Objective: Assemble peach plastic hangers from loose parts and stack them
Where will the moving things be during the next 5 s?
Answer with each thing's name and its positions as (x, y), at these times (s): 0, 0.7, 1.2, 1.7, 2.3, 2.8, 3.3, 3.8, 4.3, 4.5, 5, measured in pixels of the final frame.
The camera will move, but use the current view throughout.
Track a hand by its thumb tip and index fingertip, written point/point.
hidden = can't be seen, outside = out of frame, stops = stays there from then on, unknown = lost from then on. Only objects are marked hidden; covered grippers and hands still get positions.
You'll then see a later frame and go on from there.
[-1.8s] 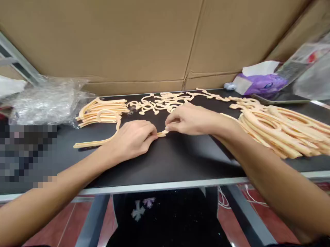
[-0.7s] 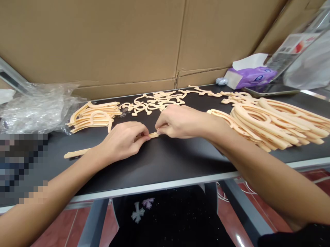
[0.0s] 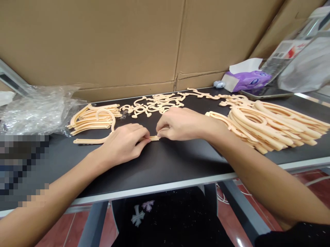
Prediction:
peach folding hanger body with hook: (112, 137) (127, 142) (129, 144) (133, 141) (136, 139) (142, 132) (143, 135) (150, 144) (160, 148) (160, 147) (148, 142)
small peach hanger end extension: (159, 137) (168, 124) (172, 122) (179, 121) (182, 120) (185, 118) (182, 117) (173, 114) (174, 108) (173, 104) (108, 115)
small peach hanger end extension: hidden hidden hidden hidden (221, 104) (202, 91) (158, 85) (146, 103) (156, 92) (160, 87) (168, 76)
left hand: (148, 139)/(147, 141) (149, 139)/(150, 140) (149, 138)/(155, 137) (151, 139)/(153, 140) (150, 139)/(151, 140) (123, 127)/(139, 125) (137, 141)/(150, 140) (152, 150)/(157, 151) (160, 155)/(165, 156) (159, 152)/(164, 154) (153, 142)/(158, 142)
right hand: (166, 133)/(165, 141) (168, 110)/(170, 118) (208, 94)/(204, 95) (223, 98)/(217, 97) (221, 104)/(219, 105) (197, 84)/(196, 85) (162, 72)/(158, 73) (150, 87)/(149, 89) (166, 79)/(161, 79) (169, 75)/(162, 73) (177, 61)/(161, 56)

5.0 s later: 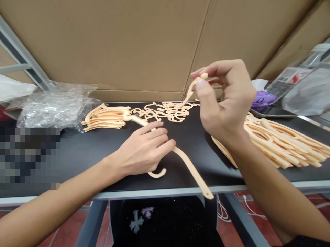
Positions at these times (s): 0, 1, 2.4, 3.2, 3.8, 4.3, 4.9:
peach folding hanger body with hook: (161, 145) (149, 140) (150, 144) (149, 142) (132, 146) (133, 146) (133, 139)
small peach hanger end extension: (127, 116) hidden hidden (100, 131) (66, 161) (67, 163) (78, 136)
small peach hanger end extension: (191, 88) (172, 128) (170, 137) (172, 135) (175, 123) (176, 128) (176, 136)
left hand: (167, 146)/(170, 147) (153, 129)/(154, 130) (165, 141)/(167, 138) (168, 148)/(171, 148) (156, 141)/(154, 143) (154, 140)/(155, 142) (155, 140)/(152, 143)
right hand: (203, 77)/(187, 71) (170, 133)/(169, 138) (168, 149)/(179, 148) (171, 146)/(180, 145) (172, 129)/(183, 132) (180, 132)/(183, 135) (178, 138)/(179, 141)

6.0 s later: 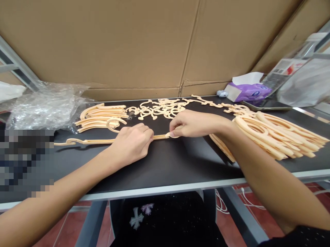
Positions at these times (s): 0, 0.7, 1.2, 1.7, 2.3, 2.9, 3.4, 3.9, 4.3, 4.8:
small peach hanger end extension: (67, 143) (67, 142) (67, 142) (68, 143) (66, 149) (66, 144) (62, 150) (62, 154) (62, 155) (64, 150)
small peach hanger end extension: (173, 134) (173, 134) (173, 133) (173, 133) (172, 135) (171, 135) (170, 133) (180, 119) (180, 107) (157, 125)
left hand: (149, 137)/(147, 140) (150, 137)/(147, 140) (150, 137)/(148, 140) (150, 137)/(148, 139) (149, 137)/(147, 139) (149, 136)/(147, 140) (148, 137)/(148, 139) (147, 131)/(146, 133) (147, 128)/(146, 130) (153, 135)/(153, 138)
right hand: (174, 135)/(174, 139) (173, 135)/(174, 138) (174, 135)/(173, 138) (176, 135)/(182, 139) (178, 135)/(178, 142) (176, 133)/(178, 139) (169, 131)/(173, 137) (161, 133)/(167, 140) (168, 128)/(173, 127) (159, 136)/(162, 132)

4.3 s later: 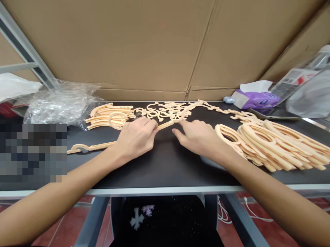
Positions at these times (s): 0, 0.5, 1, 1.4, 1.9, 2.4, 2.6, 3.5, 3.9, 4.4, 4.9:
peach folding hanger body with hook: (133, 137) (133, 140) (135, 139) (144, 138) (151, 156) (151, 144) (151, 146) (158, 152) (158, 151) (160, 141) (163, 141)
small peach hanger end extension: (74, 149) (77, 144) (81, 144) (88, 141) (93, 153) (94, 150) (96, 149) (133, 162) (130, 160) (110, 170) (120, 165)
small peach hanger end extension: (188, 110) (164, 127) (167, 134) (174, 140) (180, 142) (182, 148) (182, 147) (185, 144) (185, 143) (187, 143) (189, 143)
left hand: (155, 129)/(153, 130) (160, 136)/(159, 138) (160, 138)/(152, 145) (88, 152)/(84, 146) (93, 152)/(92, 152) (102, 147)/(98, 149) (101, 148)/(102, 145) (133, 173)/(142, 166) (129, 179)/(139, 168) (114, 174)/(116, 163) (124, 163)/(125, 168)
right hand: (175, 130)/(179, 130) (166, 137)/(168, 134) (169, 137)/(170, 140) (173, 141)/(172, 145) (180, 146)/(169, 146) (178, 148)/(171, 145) (177, 155)/(170, 149) (175, 154)/(170, 147) (176, 155)/(172, 150) (168, 146)/(166, 142) (131, 165)/(135, 166)

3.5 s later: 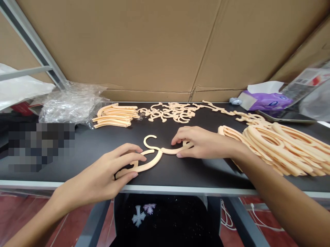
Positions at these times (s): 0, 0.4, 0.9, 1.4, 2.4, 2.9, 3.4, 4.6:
peach folding hanger body with hook: (160, 151) (160, 150) (163, 141) (165, 140) (165, 145) (164, 144) stops
small peach hanger end extension: (136, 160) (133, 158) (114, 167) (124, 162) (119, 166) (113, 167) (104, 163) (118, 167)
small peach hanger end extension: (187, 144) (187, 144) (189, 144) (191, 144) (190, 146) (190, 142) (180, 126) (188, 133)
left hand: (135, 170)/(144, 164) (131, 175)/(141, 166) (118, 170)/(120, 160) (127, 161)/(129, 165) (128, 167)/(128, 166) (127, 163)/(123, 163) (122, 157)/(117, 158) (116, 188)/(122, 165)
right hand: (177, 154)/(172, 147) (177, 155)/(174, 150) (170, 145)/(169, 142) (134, 163)/(138, 164) (131, 169)/(139, 164) (129, 167)/(138, 164) (126, 162)/(135, 159) (130, 157)/(133, 158)

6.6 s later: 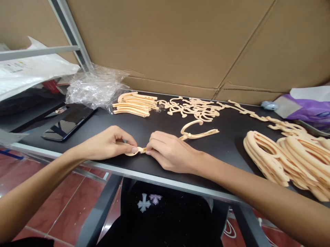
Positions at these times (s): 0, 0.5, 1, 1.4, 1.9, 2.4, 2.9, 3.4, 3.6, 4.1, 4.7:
peach folding hanger body with hook: (186, 136) (185, 134) (184, 133) (186, 134) (187, 138) (174, 136) (171, 135) (175, 148) (179, 155) (156, 150) (165, 144)
small peach hanger end extension: (132, 152) (138, 149) (140, 150) (141, 149) (136, 151) (122, 139) (145, 139) (152, 135) (154, 134) (181, 142) (190, 157)
small peach hanger end extension: (212, 131) (211, 131) (211, 131) (213, 131) (216, 136) (199, 134) (197, 131) (191, 128) (180, 128) (173, 130) (192, 145)
left hand: (138, 150)/(136, 156) (138, 148)/(135, 155) (137, 149)/(129, 160) (139, 148)/(134, 157) (138, 149)/(134, 155) (126, 140)/(128, 138) (145, 154)/(147, 143) (144, 144)/(152, 152) (149, 143)/(157, 147) (170, 162)/(167, 137) (162, 151)/(179, 135)
right hand: (147, 150)/(149, 155) (148, 149)/(150, 154) (148, 150)/(150, 154) (148, 149)/(150, 152) (146, 151)/(148, 151) (192, 134)/(190, 134) (185, 137)/(185, 140) (186, 137)/(186, 141) (186, 140)/(180, 140) (188, 150)/(177, 151) (187, 164)/(182, 137)

